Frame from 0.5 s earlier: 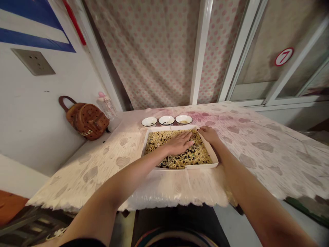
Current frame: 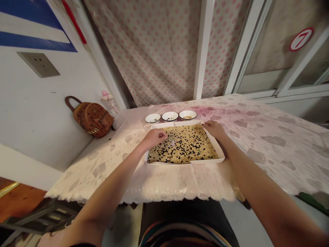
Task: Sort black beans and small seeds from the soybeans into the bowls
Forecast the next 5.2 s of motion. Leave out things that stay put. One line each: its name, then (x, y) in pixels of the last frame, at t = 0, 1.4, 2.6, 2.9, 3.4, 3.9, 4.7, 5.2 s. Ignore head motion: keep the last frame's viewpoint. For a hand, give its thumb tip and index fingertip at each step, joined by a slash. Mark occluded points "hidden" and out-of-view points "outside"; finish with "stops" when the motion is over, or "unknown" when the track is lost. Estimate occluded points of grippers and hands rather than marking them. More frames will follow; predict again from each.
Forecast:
left hand: (166, 138)/(167, 139) (149, 137)/(148, 139) (153, 140)/(154, 143) (154, 138)/(155, 140) (151, 136)/(152, 138) stops

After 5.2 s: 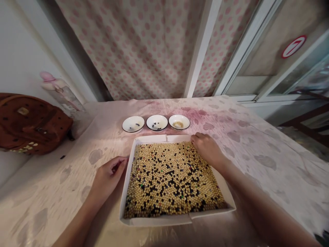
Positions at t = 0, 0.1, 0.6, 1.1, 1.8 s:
right hand: (196, 140)/(193, 143) (196, 141)/(193, 143) (191, 142)/(189, 144) (191, 143)/(190, 147) (188, 146)/(188, 150)

